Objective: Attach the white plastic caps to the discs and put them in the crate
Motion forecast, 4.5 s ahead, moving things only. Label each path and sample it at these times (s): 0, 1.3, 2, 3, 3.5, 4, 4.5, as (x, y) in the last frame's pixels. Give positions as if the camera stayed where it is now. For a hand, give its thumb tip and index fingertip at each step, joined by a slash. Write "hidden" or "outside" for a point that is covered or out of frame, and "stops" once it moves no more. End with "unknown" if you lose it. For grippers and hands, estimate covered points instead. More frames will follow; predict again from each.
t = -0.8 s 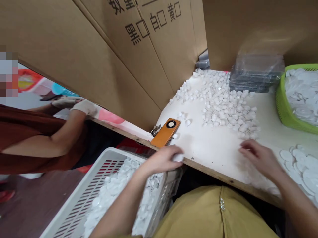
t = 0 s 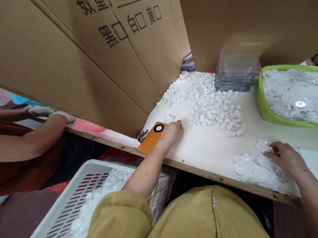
small white plastic cap: (181, 125) (212, 152) hidden hidden hidden hidden hidden
white plastic disc: hidden (251, 142) (218, 152) (215, 154) hidden hidden hidden
small white plastic cap: (164, 140) (164, 140) (164, 140) (164, 140) (164, 140) (181, 141) (215, 146)
left hand: (181, 127)/(180, 127) (211, 157)/(212, 144) (220, 154)/(218, 151) (220, 160)/(218, 155) (128, 177)/(128, 169) (181, 142)/(182, 142) (215, 151)/(215, 145)
right hand: (266, 151)/(271, 149) (254, 141)/(252, 140) (217, 149)/(220, 150) (212, 153)/(219, 155) (236, 148)/(237, 146) (257, 152)/(257, 153) (243, 143)/(242, 143)

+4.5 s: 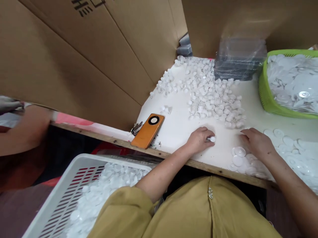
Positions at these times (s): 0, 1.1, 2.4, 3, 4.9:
white plastic disc: (239, 133) (212, 136) hidden hidden hidden
left hand: (213, 144)/(214, 138) (215, 144)/(213, 136) (153, 120)/(154, 113) (210, 143)/(211, 134) (103, 197)/(97, 195)
right hand: (242, 136)/(241, 135) (211, 139)/(216, 137) (242, 149)/(242, 143) (240, 148)/(241, 142) (235, 142)/(235, 140)

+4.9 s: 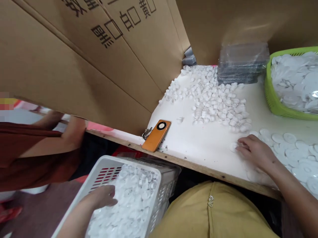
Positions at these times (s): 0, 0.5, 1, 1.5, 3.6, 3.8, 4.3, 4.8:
white plastic disc: hidden hidden (224, 145) (218, 147) (138, 141) stops
white plastic disc: hidden hidden hidden hidden hidden hidden (256, 135) (245, 138)
left hand: (119, 194)/(114, 192) (204, 124)/(205, 120) (218, 150)/(219, 144) (218, 149)/(217, 147) (140, 140)/(137, 139) (129, 137)/(128, 135) (190, 141)/(191, 138) (211, 136)/(212, 128)
right hand: (239, 146)/(239, 145) (243, 139)/(238, 137) (223, 145)/(225, 145) (217, 144)/(224, 144) (252, 137)/(258, 138) (247, 160)/(250, 163) (257, 146)/(258, 146) (246, 139)/(252, 140)

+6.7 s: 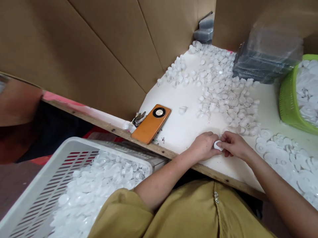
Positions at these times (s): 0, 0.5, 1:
white plastic disc: (218, 145) (223, 141) (226, 133)
left hand: (221, 153)/(217, 146) (224, 141)/(223, 135) (227, 133)/(222, 129)
right hand: (216, 144)/(222, 144) (225, 140)/(228, 142) (225, 137)/(229, 135)

